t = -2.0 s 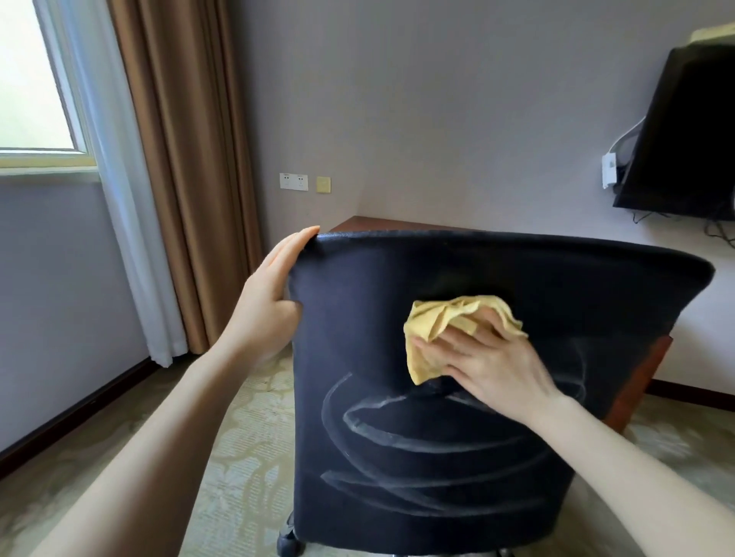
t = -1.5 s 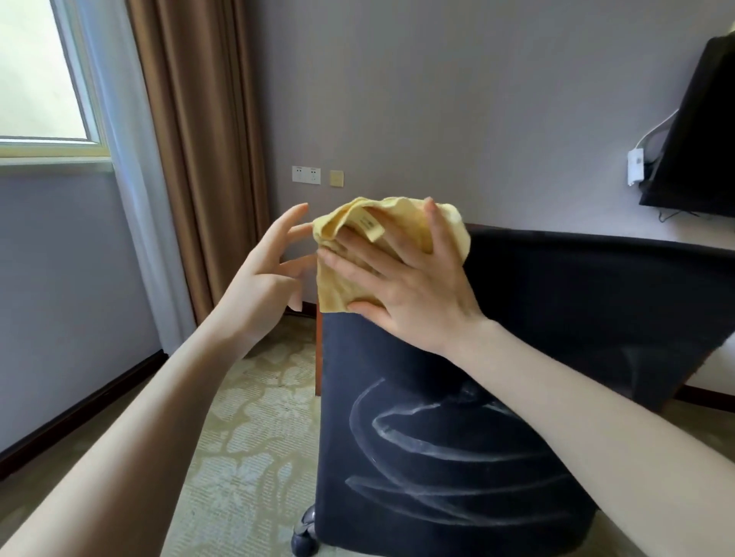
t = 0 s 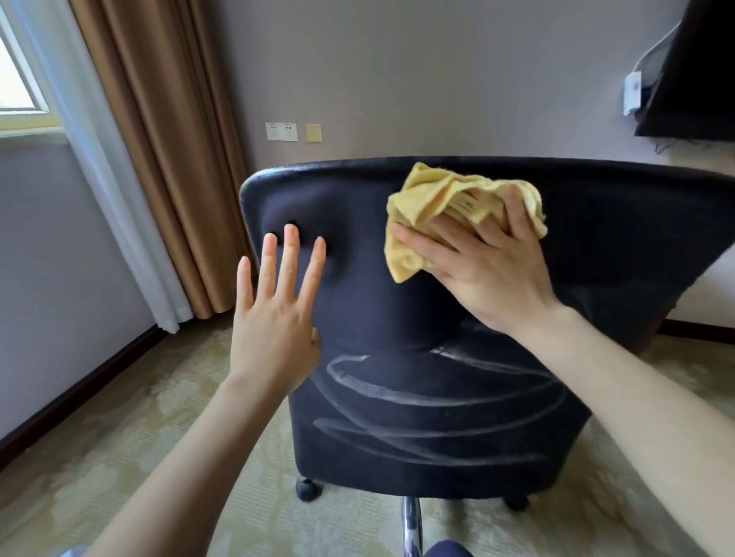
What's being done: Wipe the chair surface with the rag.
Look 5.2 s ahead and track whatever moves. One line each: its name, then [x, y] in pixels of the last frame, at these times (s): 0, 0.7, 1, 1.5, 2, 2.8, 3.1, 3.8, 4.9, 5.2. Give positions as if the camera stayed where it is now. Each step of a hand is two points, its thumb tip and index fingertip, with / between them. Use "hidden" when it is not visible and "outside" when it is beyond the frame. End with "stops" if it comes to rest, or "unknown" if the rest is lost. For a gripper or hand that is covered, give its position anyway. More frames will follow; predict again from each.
yellow rag: [457, 215] [460, 379] [562, 317] [462, 281] [518, 377] [459, 284] [401, 358] [552, 287] [561, 404] [611, 302]
black office chair: [459, 327] [451, 332] [446, 333] [451, 328] [454, 327] [453, 322] [446, 312] [414, 319] [429, 314] [438, 315]
left hand: [301, 337]/[315, 244] [378, 340]/[368, 251] [383, 333]/[367, 253] [366, 334]/[369, 248] [366, 344]/[383, 259] [366, 340]/[373, 255] [347, 333]/[344, 252] [380, 342]/[366, 260] [403, 353]/[393, 269] [408, 355]/[396, 272]
right hand: [430, 241]/[402, 213] [486, 407]/[453, 390] [579, 331]/[528, 321] [458, 300]/[427, 282] [540, 389]/[503, 385] [450, 301]/[414, 282] [410, 377]/[385, 358] [558, 313]/[501, 289] [583, 417]/[549, 410] [615, 314]/[567, 296]

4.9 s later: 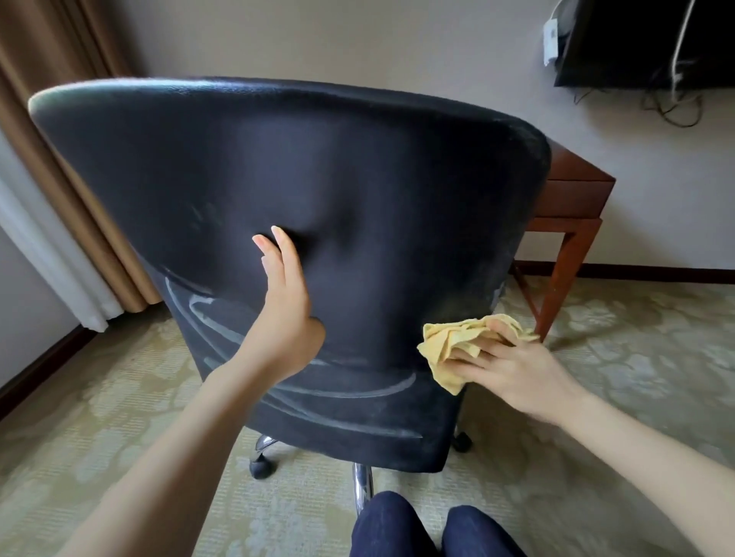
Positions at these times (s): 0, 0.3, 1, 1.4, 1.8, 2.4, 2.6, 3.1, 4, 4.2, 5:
yellow rag: [469, 346] [493, 237] [371, 337] [441, 347] [326, 248] [299, 351] [354, 360] [355, 276] [255, 356] [295, 370] [191, 237]
black office chair: [322, 270] [331, 269] [337, 261] [342, 260] [318, 271] [316, 254] [326, 255] [327, 240] [291, 245] [299, 244] [293, 249]
left hand: [299, 314]/[276, 224] [305, 315]/[278, 227] [313, 332]/[296, 227] [337, 333]/[323, 228] [263, 382]/[254, 285] [228, 389]/[211, 300] [250, 363]/[237, 276] [272, 373]/[261, 290] [189, 387]/[166, 306] [197, 366]/[191, 282] [161, 385]/[123, 316]
right hand: [486, 355]/[460, 354] [497, 248]/[453, 236] [376, 354]/[341, 339] [452, 353]/[422, 352] [321, 262]/[287, 251] [319, 372]/[284, 366] [369, 368]/[341, 372] [367, 284]/[328, 289] [262, 384]/[234, 374] [326, 396]/[291, 392] [203, 272]/[155, 248]

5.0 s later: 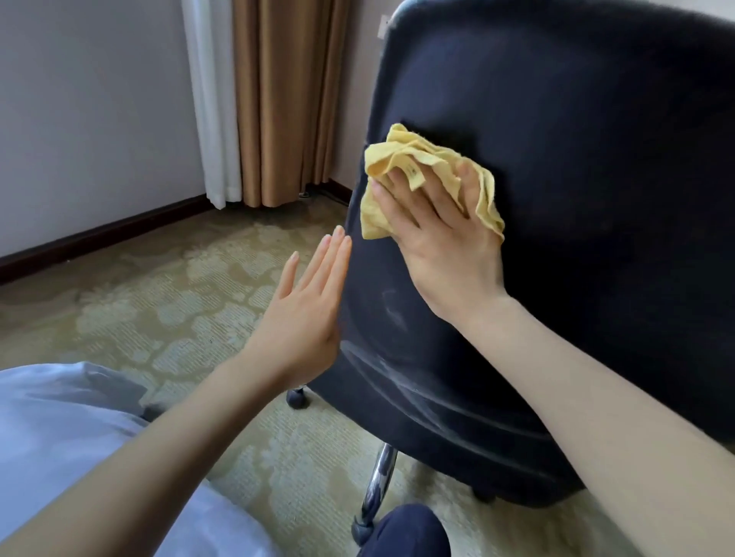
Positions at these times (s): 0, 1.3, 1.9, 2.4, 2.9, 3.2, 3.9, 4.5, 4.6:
yellow rag: [425, 181] [483, 245] [329, 267] [372, 359] [484, 346] [402, 251] [352, 343] [410, 331] [390, 306]
black office chair: [528, 247] [514, 248] [467, 241] [452, 254] [479, 270] [462, 272] [434, 277] [465, 290] [466, 296]
left hand: [320, 310]/[339, 232] [335, 301]/[385, 218] [235, 336]/[246, 258] [328, 304]/[360, 230] [357, 303]/[388, 243] [308, 302]/[301, 257] [284, 349]/[309, 305] [305, 386]/[318, 332] [302, 387]/[320, 335]
right hand: [411, 222]/[387, 176] [476, 277]/[447, 243] [320, 296]/[298, 263] [373, 381]/[347, 359] [492, 373]/[452, 348] [394, 282]/[370, 258] [346, 372]/[327, 349] [411, 357]/[380, 338] [392, 340]/[359, 316]

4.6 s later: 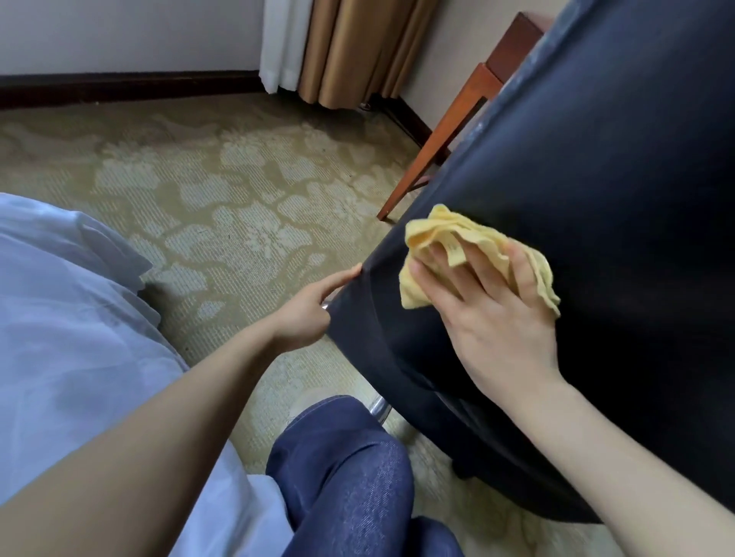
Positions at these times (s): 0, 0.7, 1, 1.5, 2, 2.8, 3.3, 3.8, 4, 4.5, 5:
yellow rag: [473, 257] [376, 291] [409, 353] [522, 330] [382, 271] [411, 364] [455, 320] [360, 306] [377, 336] [504, 368] [423, 338]
black office chair: [574, 276] [528, 275] [553, 277] [585, 276] [522, 272] [532, 278] [545, 282] [497, 262] [503, 271] [591, 292] [547, 282]
left hand: [322, 321]/[359, 266] [337, 294]/[348, 239] [348, 327]/[358, 248] [349, 306]/[378, 231] [331, 269]/[384, 227] [332, 290]/[372, 221] [344, 284]/[382, 209] [344, 278]/[372, 206] [344, 275]/[371, 203] [389, 329]/[425, 237] [377, 317]/[430, 228]
right hand: [459, 302]/[426, 258] [370, 321]/[339, 285] [411, 397]/[379, 361] [535, 359]/[480, 320] [369, 303]/[350, 270] [413, 396]/[383, 367] [456, 354]/[418, 319] [354, 351]/[334, 320] [377, 378]/[364, 359] [508, 404]/[498, 377] [403, 360]/[385, 323]

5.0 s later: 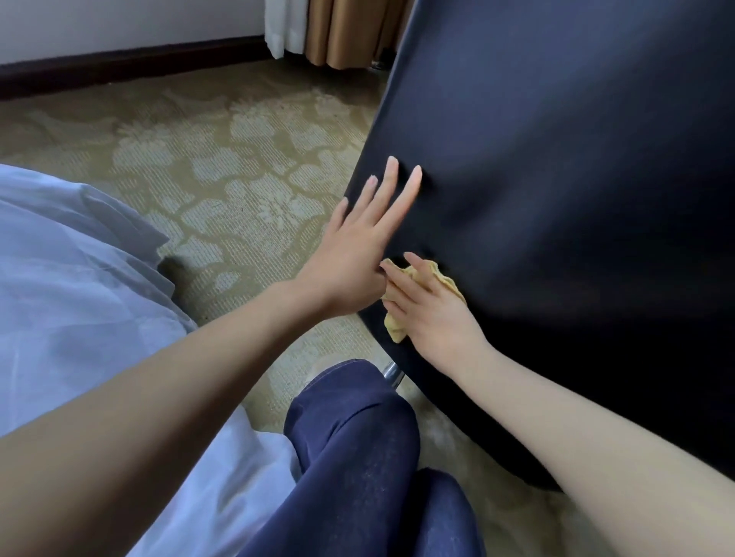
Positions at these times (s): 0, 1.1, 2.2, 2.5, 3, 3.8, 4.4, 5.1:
yellow rag: [420, 293] [577, 301] [573, 406] [675, 345] [502, 345] [599, 434] [690, 352] [483, 413]
black office chair: [546, 218] [656, 241] [637, 258] [692, 252] [624, 263] [670, 259] [717, 255] [621, 275]
left hand: [362, 268]/[412, 165] [422, 294]/[471, 169] [422, 289]/[504, 168] [444, 319]/[517, 202] [447, 313]/[507, 216] [437, 292]/[479, 184] [460, 329]/[552, 235] [461, 353]/[530, 263]
right hand: [399, 316]/[380, 279] [569, 323]/[527, 281] [564, 423]/[531, 385] [671, 374]/[606, 316] [482, 369]/[454, 330] [595, 449]/[558, 406] [654, 362]/[610, 311] [474, 441]/[449, 406]

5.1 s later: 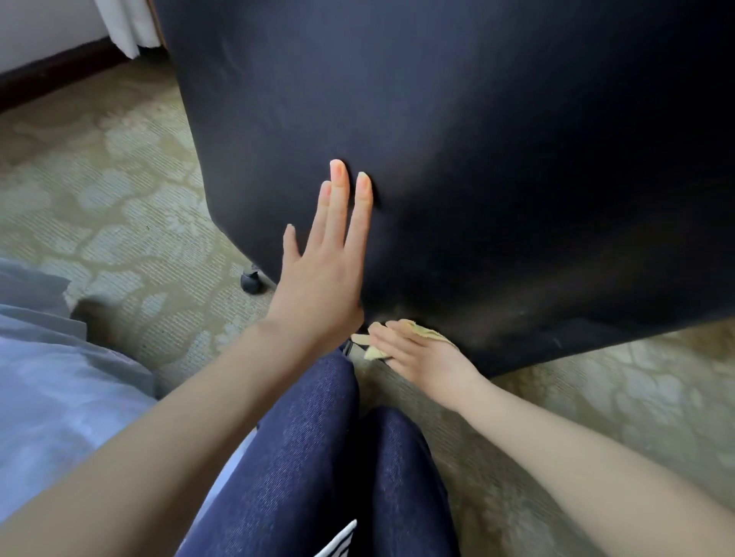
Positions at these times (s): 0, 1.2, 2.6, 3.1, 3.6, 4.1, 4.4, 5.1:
yellow rag: [404, 336] [461, 277] [648, 305] [490, 352] [473, 374] [612, 347] [585, 431] [402, 493]
black office chair: [436, 161] [506, 177] [632, 232] [574, 261] [579, 244] outside stops
left hand: [334, 284]/[352, 175] [332, 275]/[352, 164] [408, 331]/[400, 209] [406, 334]/[404, 219] [416, 338]/[407, 225] [497, 397]/[466, 320] [616, 501]/[621, 450] [445, 442]/[459, 441]
right hand: [402, 363]/[373, 341] [460, 304]/[416, 270] [608, 299]/[569, 282] [502, 360]/[460, 345] [463, 398]/[445, 378] [598, 365]/[560, 329] [558, 445]/[610, 399] [524, 516]/[606, 452]

